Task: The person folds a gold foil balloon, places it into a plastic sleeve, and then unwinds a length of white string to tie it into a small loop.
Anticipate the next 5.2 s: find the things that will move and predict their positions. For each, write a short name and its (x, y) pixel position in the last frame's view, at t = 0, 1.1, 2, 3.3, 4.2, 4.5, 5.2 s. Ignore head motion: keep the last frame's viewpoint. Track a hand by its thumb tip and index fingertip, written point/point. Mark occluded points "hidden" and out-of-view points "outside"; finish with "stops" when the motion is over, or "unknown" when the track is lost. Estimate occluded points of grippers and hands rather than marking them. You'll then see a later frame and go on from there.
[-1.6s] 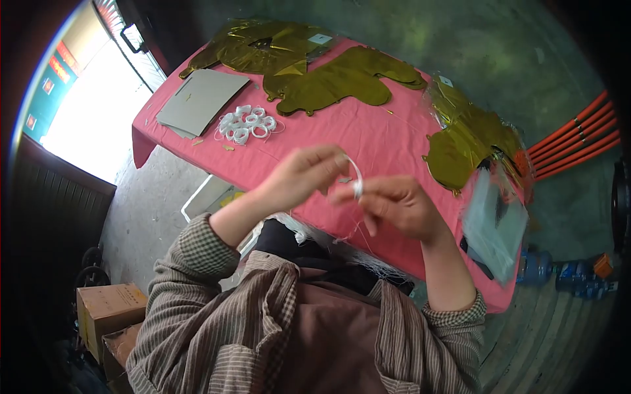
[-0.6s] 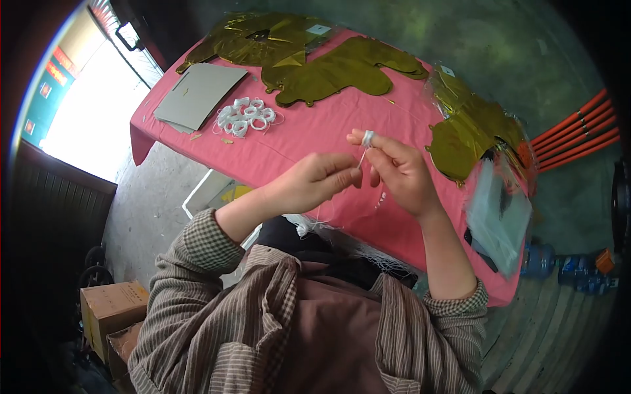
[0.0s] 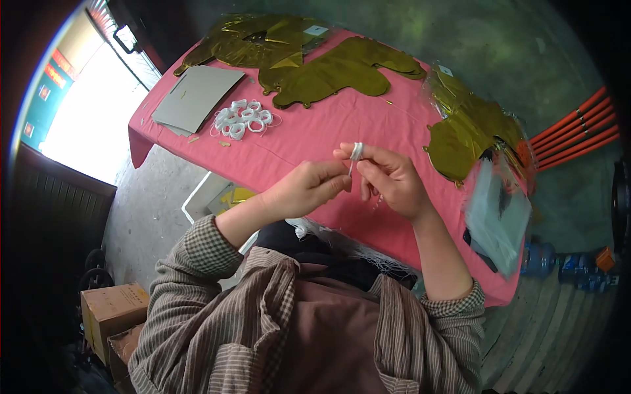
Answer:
white string: (356, 152) (384, 145) (362, 171) (345, 177) hidden hidden hidden
left hand: (346, 176)/(345, 184) (338, 173)/(352, 160) (352, 178)/(352, 176) (331, 184)/(333, 176) (236, 170)/(243, 163) (287, 226)/(290, 218) (281, 214)/(281, 209)
right hand: (361, 167)/(344, 154) (396, 145)/(371, 146) (386, 144)/(364, 175) (349, 155)/(343, 161) (373, 166)/(366, 167) (374, 166)/(368, 167) (369, 168)/(364, 169)

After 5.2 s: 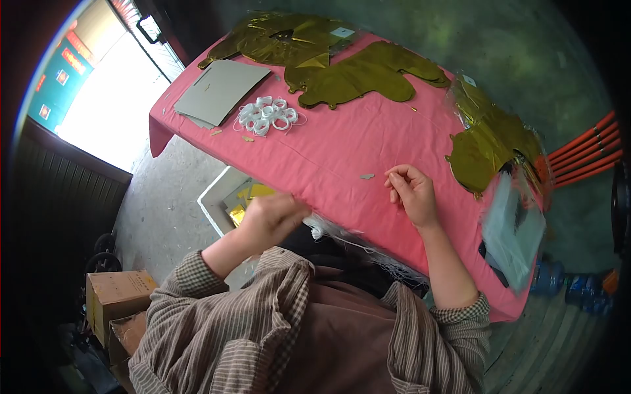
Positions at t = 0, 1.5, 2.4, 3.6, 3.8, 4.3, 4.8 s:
white string: (330, 233) (392, 179) (407, 186) (423, 152) (401, 191) (390, 191) (394, 169)
left hand: (301, 214)/(302, 209) (387, 195)/(382, 211) (392, 170)/(396, 183) (390, 159)/(393, 171) (381, 150)/(389, 162) (383, 151)/(386, 164) (384, 168)/(386, 178)
right hand: (393, 173)/(387, 175) (405, 172)/(395, 168) (415, 198)/(402, 198) (422, 195)/(407, 169) (413, 218)/(393, 189) (404, 200)/(387, 172) (401, 189)/(387, 168)

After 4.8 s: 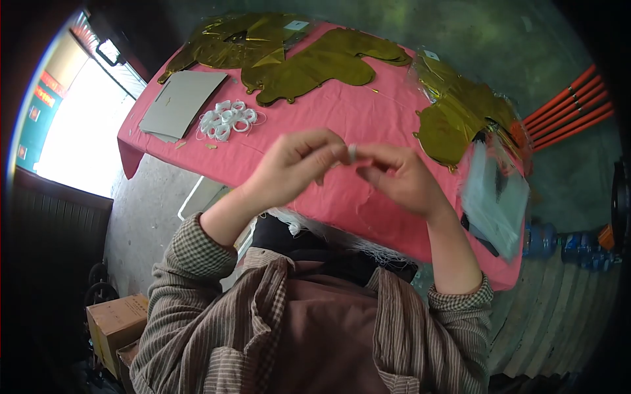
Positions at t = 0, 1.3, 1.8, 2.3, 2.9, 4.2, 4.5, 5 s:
white string: (352, 153) (357, 151) (353, 159) (328, 173) hidden hidden hidden hidden
white string: hidden hidden hidden hidden hidden (294, 217) (298, 204) (298, 200)
left hand: (340, 154)/(345, 163) (339, 169)/(345, 164) (339, 162)/(346, 155) (311, 175)/(310, 171) (222, 153)/(225, 146) (268, 209)/(272, 209) (272, 189)/(277, 192) (278, 187)/(280, 191)
right hand: (362, 172)/(345, 153) (361, 162)/(349, 157) (363, 158)/(350, 166) (367, 142)/(350, 151) (359, 159)/(352, 162) (350, 167)/(346, 167) (313, 198)/(312, 196) (304, 193)/(307, 197)

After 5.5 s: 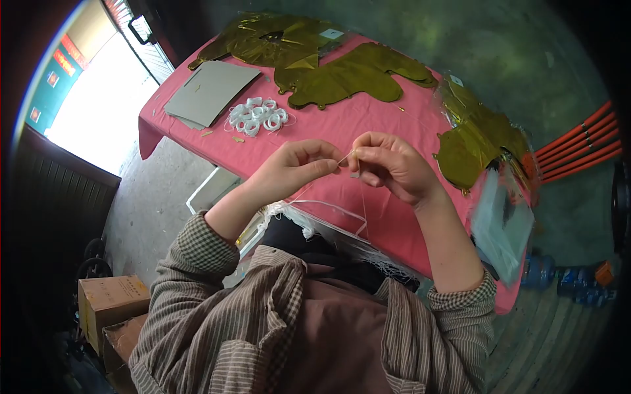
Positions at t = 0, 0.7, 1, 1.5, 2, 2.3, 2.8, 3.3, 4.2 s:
white string: (353, 160) (377, 162) (383, 168) (395, 144) (395, 153) (400, 158) (376, 194) (387, 174) (377, 185)
left hand: (334, 165)/(342, 160) (367, 137)/(367, 148) (368, 144)/(372, 164) (370, 155)/(374, 170) (376, 154)/(381, 169) (376, 160)/(374, 177) (371, 145)/(378, 163) (376, 159)/(377, 172) (371, 149)/(373, 165)
right hand: (362, 147)/(358, 155) (384, 181)/(367, 170) (392, 184)/(372, 170) (397, 175)/(380, 150) (396, 197)/(379, 169) (402, 199)/(388, 168) (389, 207)/(373, 179) (395, 193)/(385, 162) (385, 192)/(374, 169)

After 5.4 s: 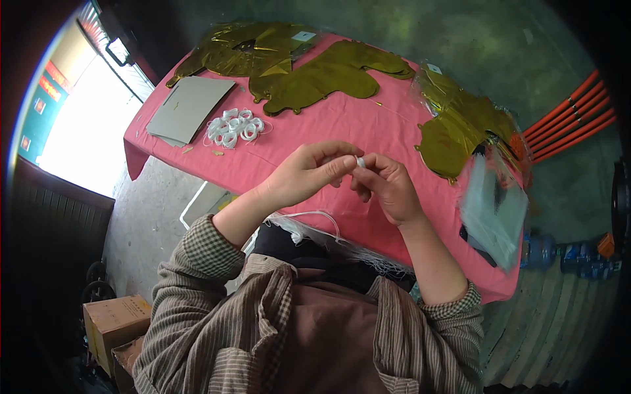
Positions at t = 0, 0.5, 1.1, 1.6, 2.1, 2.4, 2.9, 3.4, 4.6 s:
white string: (361, 163) (354, 167) (353, 180) (243, 115) hidden hidden hidden hidden hidden
left hand: (353, 163)/(358, 153) (347, 170)/(350, 164) (340, 187)/(342, 180) (241, 120)/(240, 117) (240, 120)/(231, 101) (246, 125)/(238, 104) stops
right hand: (365, 166)/(355, 169) (362, 165)/(352, 180) (361, 160)/(351, 173) (428, 182)/(419, 180) (483, 221)/(477, 220) (490, 260)/(490, 261) (469, 269)/(471, 263) (473, 254)/(477, 242) (456, 247)/(467, 228)

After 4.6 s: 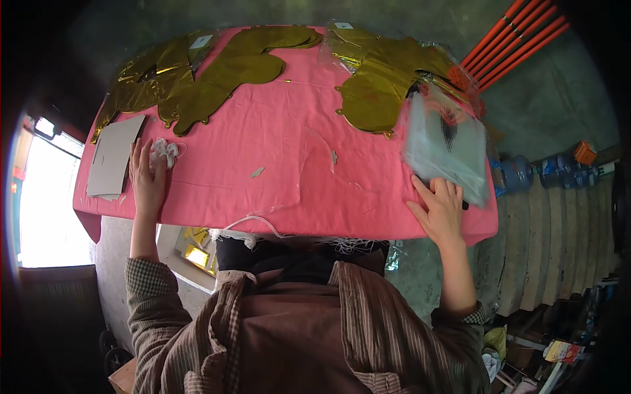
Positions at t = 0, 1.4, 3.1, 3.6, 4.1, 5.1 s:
black smartphone: (437, 193) (441, 203) (402, 196) (404, 197) (404, 197) (423, 190)
right hand: (412, 204)/(418, 180) (437, 227)/(439, 188) (410, 222)/(410, 182) (411, 222)/(412, 182) (412, 221)/(412, 182) (416, 213)/(409, 196)

